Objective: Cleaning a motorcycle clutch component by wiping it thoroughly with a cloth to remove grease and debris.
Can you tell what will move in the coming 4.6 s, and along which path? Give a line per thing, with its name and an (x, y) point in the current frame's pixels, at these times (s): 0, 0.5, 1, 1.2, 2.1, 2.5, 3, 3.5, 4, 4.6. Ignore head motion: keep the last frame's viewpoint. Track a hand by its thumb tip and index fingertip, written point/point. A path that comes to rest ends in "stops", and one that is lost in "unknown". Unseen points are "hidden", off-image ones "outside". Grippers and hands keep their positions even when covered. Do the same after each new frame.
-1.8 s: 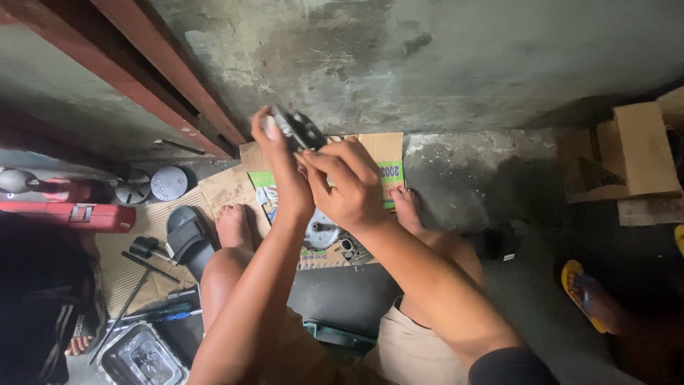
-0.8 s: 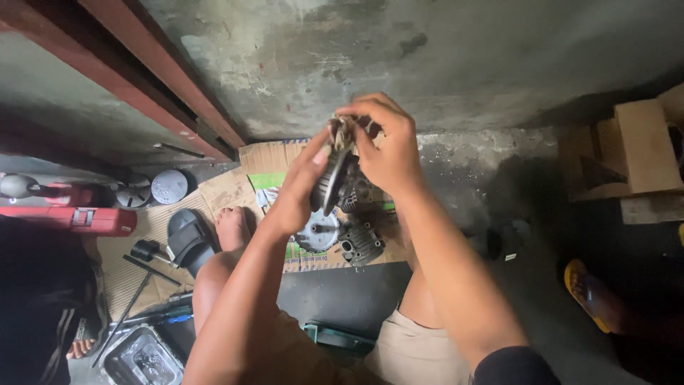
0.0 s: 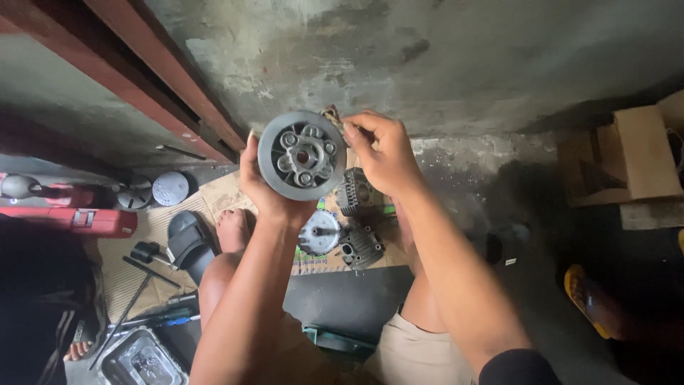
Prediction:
round grey metal clutch hub assembly: (302, 156) (265, 141) (262, 148) (271, 145) (312, 134) (324, 139) (329, 168) (326, 173) (316, 162) (324, 152)
small dirty beige cloth: (332, 117) (313, 148) (305, 151) (285, 168) (313, 170) (327, 165) (340, 138) (346, 131) (346, 116) (354, 109)
left hand: (253, 139)/(289, 121) (222, 141)/(249, 116) (227, 154)/(250, 124) (235, 141)/(258, 117) (293, 121)/(314, 104) (350, 189)/(326, 113) (336, 184)/(337, 118) (303, 191)/(347, 129) (256, 135)/(311, 116) (293, 126)/(312, 119)
right hand: (344, 122)/(334, 128) (318, 146)/(310, 148) (302, 169)/(296, 165) (287, 179)/(283, 177) (307, 156)/(309, 159) (320, 160)/(326, 159) (349, 123)/(334, 130) (351, 116)/(347, 123) (354, 112)/(340, 119) (361, 104)/(353, 115)

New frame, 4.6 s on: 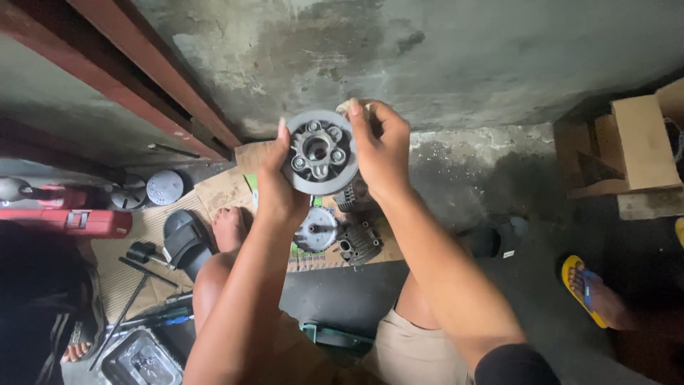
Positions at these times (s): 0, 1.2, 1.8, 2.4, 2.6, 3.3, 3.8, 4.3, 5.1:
round grey metal clutch hub assembly: (318, 152) (277, 147) (302, 165) (297, 164) (297, 167) (313, 173) (304, 174) (300, 160) (245, 139)
small dirty beige cloth: (348, 107) (307, 116) (322, 134) (317, 139) (315, 148) (330, 154) (310, 152) (323, 118) (278, 163)
left hand: (286, 125)/(306, 118) (240, 131)/(258, 122) (302, 161)/(296, 137) (315, 169)/(298, 142) (311, 168)/(295, 146) (332, 178)/(321, 154) (318, 170)/(303, 159) (264, 136)/(274, 131) (209, 140)/(233, 126)
right hand: (356, 101)/(347, 114) (320, 133)/(314, 133) (335, 134)/(327, 144) (320, 134)/(322, 138) (320, 144)/(319, 149) (320, 156)/(324, 145) (322, 148)/(314, 150) (338, 127)/(332, 128) (277, 177)/(276, 164)

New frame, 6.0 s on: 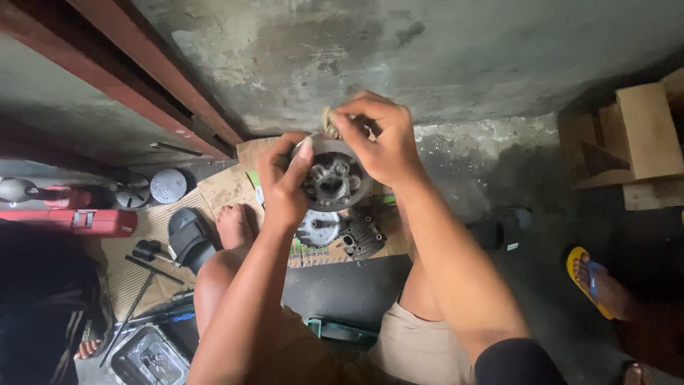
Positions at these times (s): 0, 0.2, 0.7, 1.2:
round grey metal clutch hub assembly: (332, 175) (331, 174) (285, 149) (248, 135)
small dirty beige cloth: (330, 123) (327, 129) (318, 115) (280, 160)
left hand: (313, 144)/(321, 145) (318, 145)/(321, 141) (238, 127)/(265, 120) (218, 132)/(236, 119)
right hand: (331, 113)/(330, 118) (335, 116)/(326, 119) (329, 126)/(326, 126) (286, 160)/(285, 161)

